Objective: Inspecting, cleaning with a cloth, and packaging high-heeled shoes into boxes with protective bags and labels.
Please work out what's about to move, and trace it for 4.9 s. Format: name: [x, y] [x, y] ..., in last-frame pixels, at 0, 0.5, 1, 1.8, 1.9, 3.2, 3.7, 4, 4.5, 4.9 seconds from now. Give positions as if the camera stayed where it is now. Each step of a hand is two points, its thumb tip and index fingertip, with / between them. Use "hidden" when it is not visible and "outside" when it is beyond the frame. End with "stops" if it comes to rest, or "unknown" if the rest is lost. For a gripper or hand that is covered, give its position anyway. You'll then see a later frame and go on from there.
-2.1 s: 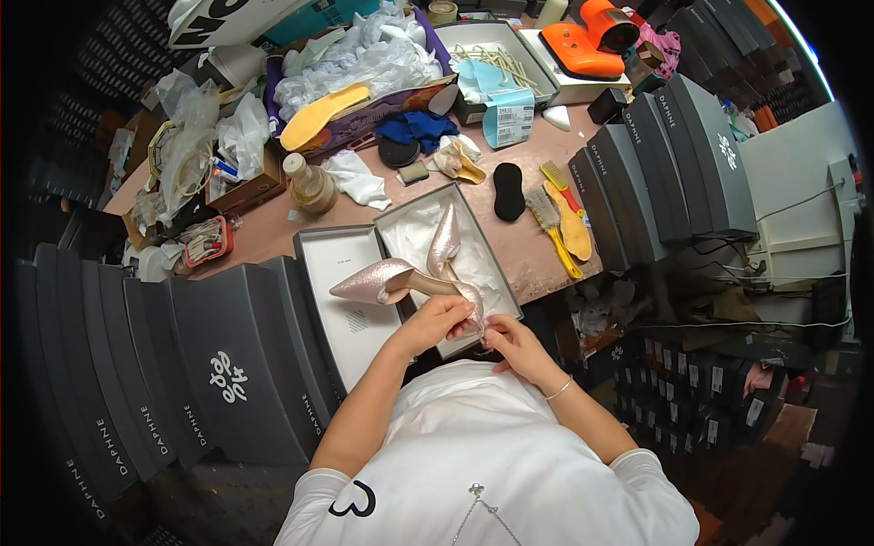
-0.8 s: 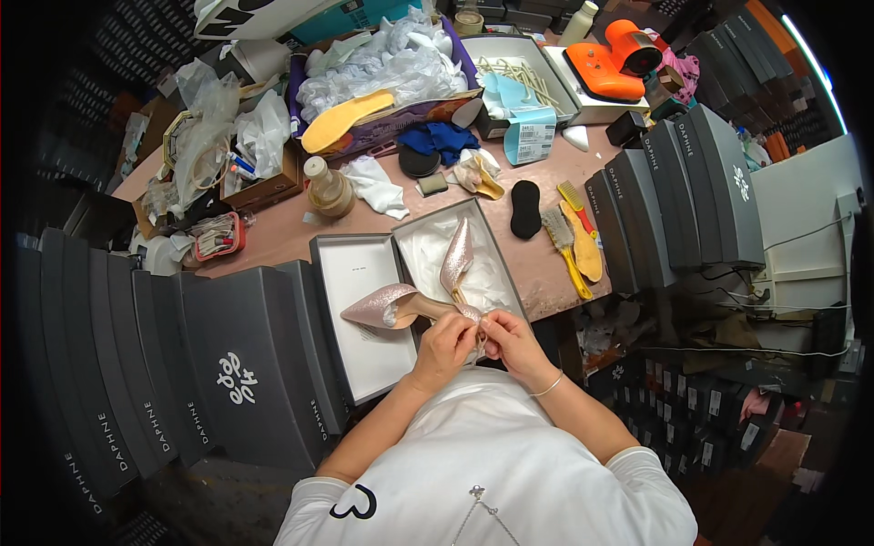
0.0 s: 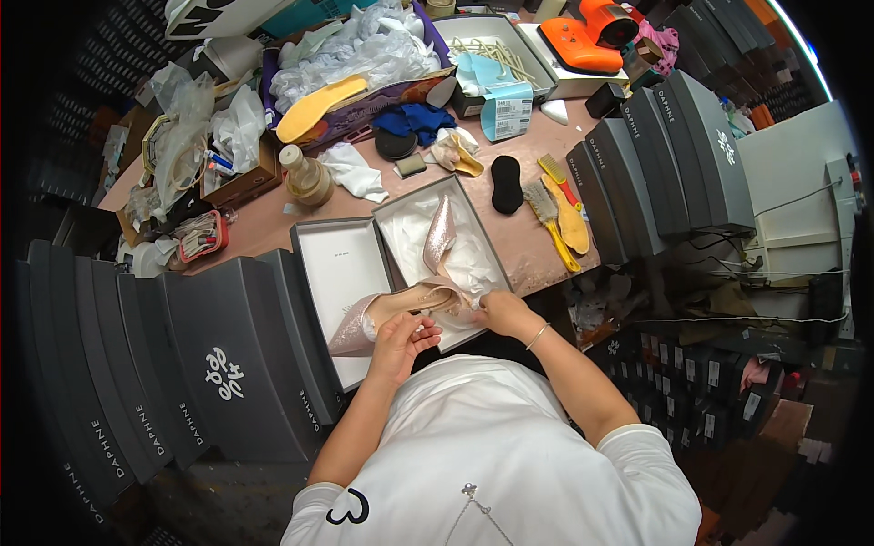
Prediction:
pink glitter high-heeled shoe: [392, 310] [392, 313] [389, 312] [390, 312] [390, 313] [390, 328] [399, 340] [399, 325] [388, 312] [389, 308]
small pink thread snips: hidden hidden hidden hidden hidden hidden hidden [427, 167] [507, 329] [495, 336]
small white wrapping scrap: hidden hidden hidden hidden hidden hidden hidden [452, 300] [468, 318] [478, 327]
left hand: [418, 316]/[422, 321] [469, 316]/[471, 310] [464, 304]/[458, 297] [456, 324]/[460, 308] [455, 324]/[458, 308] [473, 320]/[479, 319] [474, 323]/[485, 318] [442, 297]/[453, 294] [456, 304]/[469, 309] [466, 316]/[476, 322]
right hand: [479, 317]/[487, 311] [485, 308]/[481, 302] [471, 320]/[467, 312] [474, 320]/[472, 312] [474, 320]/[471, 312] [496, 186]/[491, 181] [359, 148]/[359, 147] [433, 165]/[434, 164] [509, 334]/[509, 321] [500, 347]/[508, 325]

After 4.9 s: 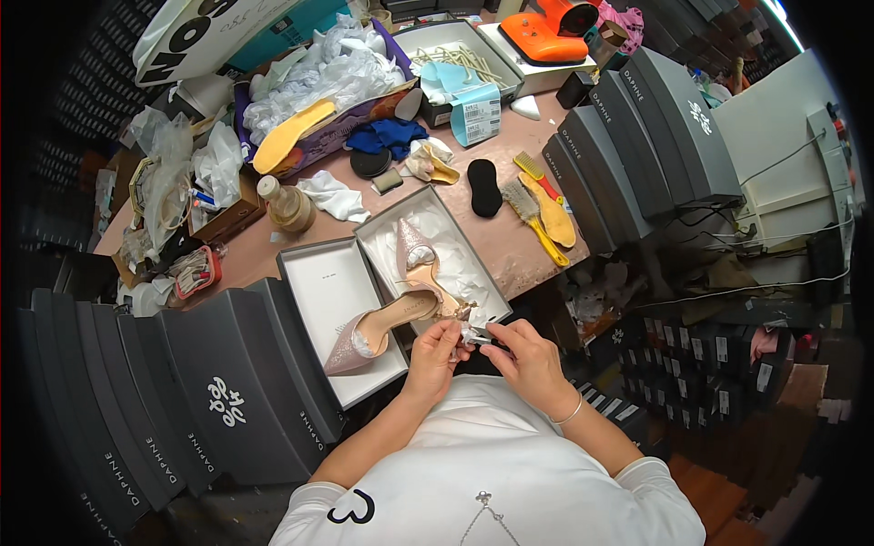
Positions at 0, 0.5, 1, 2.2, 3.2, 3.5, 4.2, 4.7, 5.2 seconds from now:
pink glitter high-heeled shoe: [382, 324] [383, 324] [380, 325] [377, 327] [383, 322] [383, 322] [383, 322] [373, 326] [409, 302]
small pink thread snips: [483, 340] [486, 342] [480, 339] [485, 301] [447, 263] [353, 186] [345, 186] stops
small white wrapping scrap: [467, 333] [470, 333] [462, 335] [439, 324] [406, 325] [382, 317] [599, 279] hidden hidden
left hand: [453, 324]/[464, 328] [468, 338]/[469, 334] [468, 341]/[467, 341] [433, 322]/[441, 323] [391, 322]/[400, 324] [372, 310]/[380, 301] [495, 360]/[509, 343] [416, 360]/[423, 352] [422, 320]/[431, 300]
right hand: [489, 351]/[495, 328] [487, 352]/[492, 329] [478, 350]/[480, 328] [477, 322]/[481, 296] [430, 276]/[437, 263] [354, 222]/[354, 184] [600, 304]/[610, 282] [412, 306]/[405, 284] [514, 346]/[479, 308]

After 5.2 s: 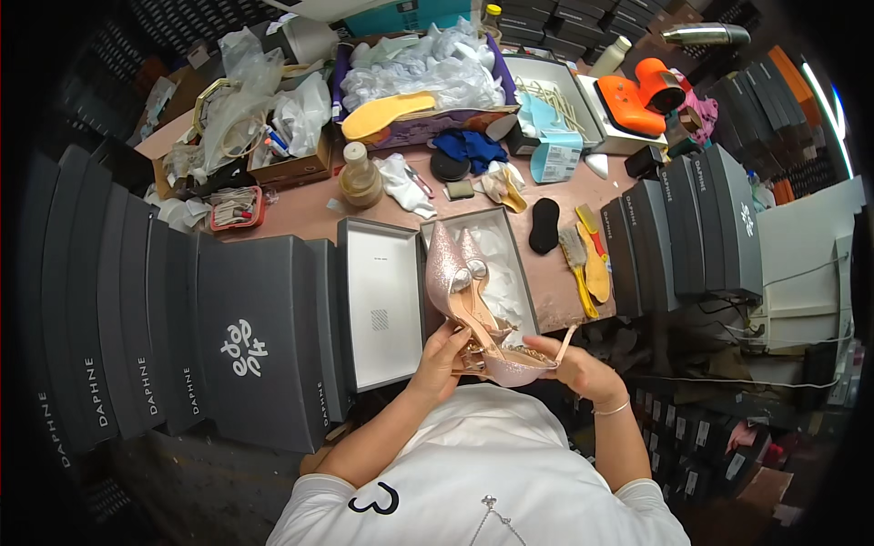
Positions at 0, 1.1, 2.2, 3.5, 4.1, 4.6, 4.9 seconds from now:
pink glitter high-heeled shoe: [468, 308] [434, 298] [438, 336] [435, 305] [511, 298] [470, 269] [483, 306]
pink glitter high-heeled shoe: [477, 273] [584, 300] [502, 327] [590, 256] [608, 257] stops
left hand: [473, 329]/[481, 313] [427, 301]/[447, 300] [455, 348]/[475, 368] [455, 293]/[474, 299] [502, 302]/[503, 275] [462, 278]/[461, 256] [452, 300]/[477, 301]
right hand: [557, 374]/[527, 333] [578, 342]/[555, 331] [521, 377]/[495, 367] [584, 290]/[588, 287] [496, 321]/[470, 322] [513, 370]/[502, 377] [520, 330]/[513, 317]

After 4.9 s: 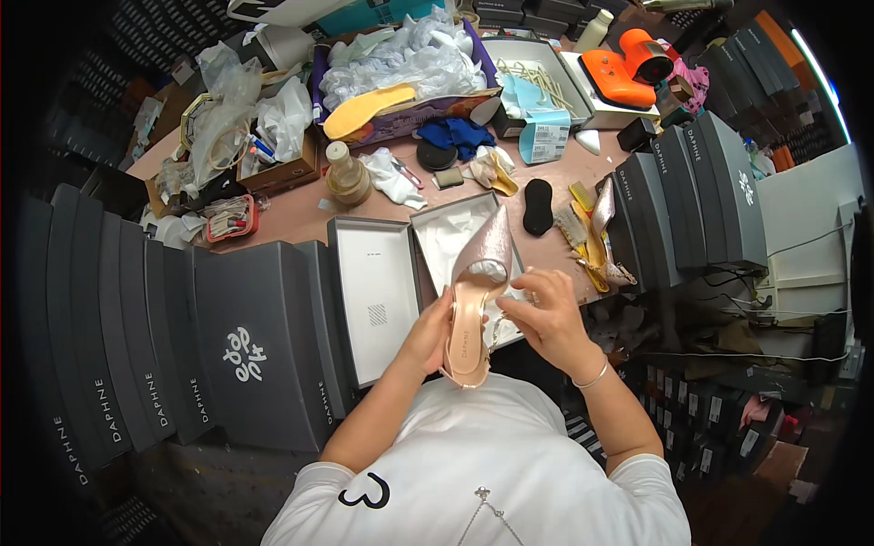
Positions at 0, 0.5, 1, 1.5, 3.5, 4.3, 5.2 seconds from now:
pink glitter high-heeled shoe: [475, 293] [505, 281] [556, 291] [541, 319] hidden [498, 301] hidden
white protective shoe bag: [445, 243] [445, 243] [497, 258] [492, 256] [586, 445] [518, 388] [640, 299]
left hand: [444, 290]/[471, 289] [505, 313]/[495, 288] [462, 213]/[459, 212] [445, 252]/[447, 235] [521, 372]/[541, 366] [484, 373]/[466, 318] [505, 326]/[510, 291]
right hand: [513, 315]/[504, 302] [492, 363]/[507, 294] [549, 348]/[562, 293] [578, 391]/[553, 322] [488, 339]/[488, 308] [469, 309]/[473, 268] [621, 325]/[618, 309]

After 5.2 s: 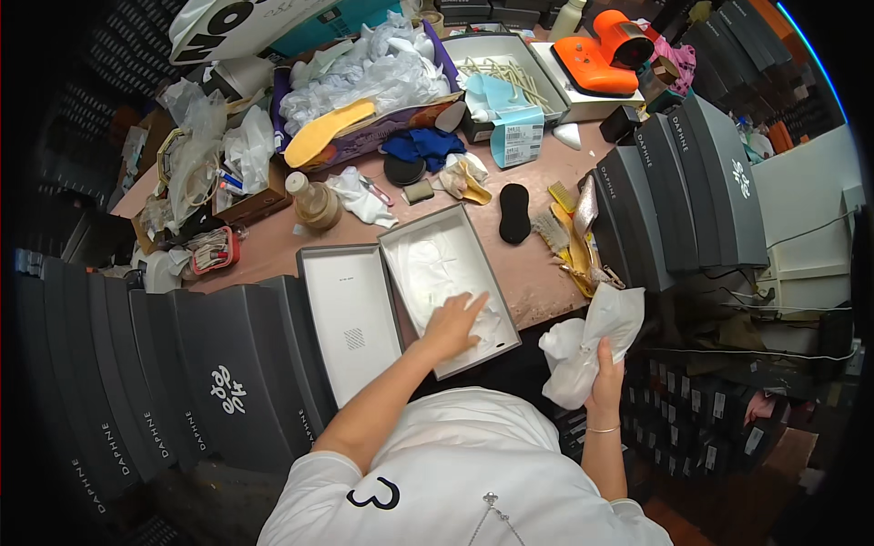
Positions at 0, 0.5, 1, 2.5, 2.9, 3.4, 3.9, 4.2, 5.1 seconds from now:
pink glitter high-heeled shoe: [587, 232] [587, 232] [587, 232] [512, 342] [503, 340] [515, 321] [457, 319] [451, 276] hidden
white protective shoe bag: [593, 344] [474, 303] [390, 410] [390, 410] [390, 410] [390, 410] [390, 410] hidden hidden
white protective shoe bag: [440, 287] [405, 229] [430, 258] [467, 297] [497, 320] [513, 307] [423, 309] [441, 275] hidden
gray shoebox lid with white logo: [351, 324] [351, 324] [351, 324] [351, 324] [351, 324] [351, 324] [351, 324] [351, 324] [447, 289]
left hand: [484, 340]/[487, 304] [360, 225]/[359, 209] [419, 303]/[423, 286] [457, 309]/[467, 290] [510, 408]/[540, 395] [501, 419]/[522, 384] [364, 327]/[351, 280] [440, 282]/[418, 261] [402, 316]/[380, 299]
right hand: [602, 337]/[601, 318] [453, 319]/[458, 307] [615, 283]/[621, 287] [598, 337]/[553, 343] [540, 372]/[516, 342] [476, 343]/[475, 309] [518, 368]/[489, 333] [474, 328]/[485, 285] [476, 269]/[473, 256]

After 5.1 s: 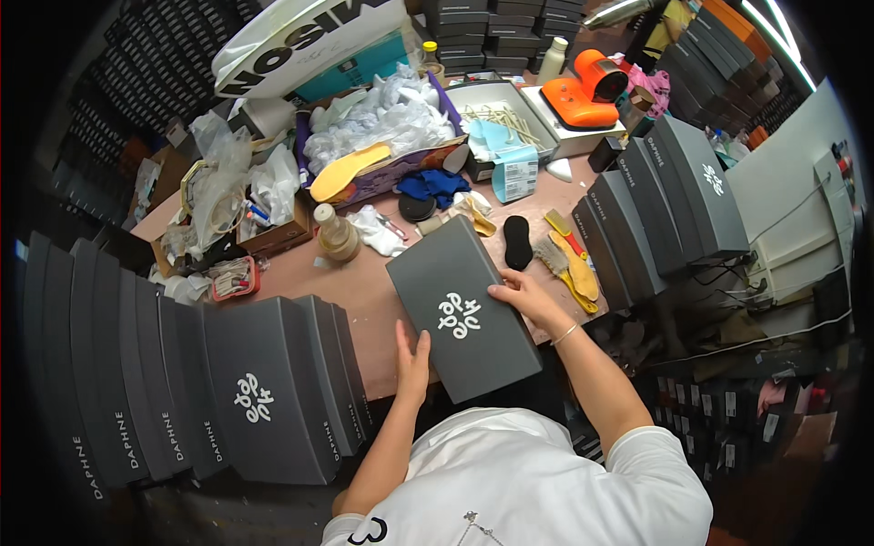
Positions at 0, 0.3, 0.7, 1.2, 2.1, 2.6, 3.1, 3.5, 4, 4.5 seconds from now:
gray shoebox base with white interior: [466, 317] [464, 321] [466, 333] [637, 491] [643, 503] [643, 503] [643, 503] [643, 503] hidden hidden
gray shoebox lid with white logo: [463, 310] [461, 314] [467, 327] [650, 493] [651, 510] [651, 510] [651, 510] [651, 510] hidden hidden
closed gray shoebox with white logo: [259, 393] [259, 393] [259, 393] [259, 393] [259, 393] [354, 365] [449, 319] [452, 322] [457, 314] [464, 327]
left hand: [422, 335]/[400, 323] [436, 337]/[422, 325] [426, 335]/[438, 333] [540, 422]/[539, 409] [233, 395]/[208, 390] [307, 397]/[300, 385] [421, 357]/[415, 360] [426, 370]/[422, 368] [418, 342]/[443, 354] [424, 350]/[451, 353]
right hand: [490, 288]/[486, 279] [490, 293]/[494, 293] [491, 350]/[511, 311] [635, 506]/[626, 494] [406, 406]/[399, 389] [431, 391]/[416, 352] [483, 351]/[491, 337] [492, 353]/[498, 341] [520, 325]/[515, 313] [525, 321]/[516, 315]

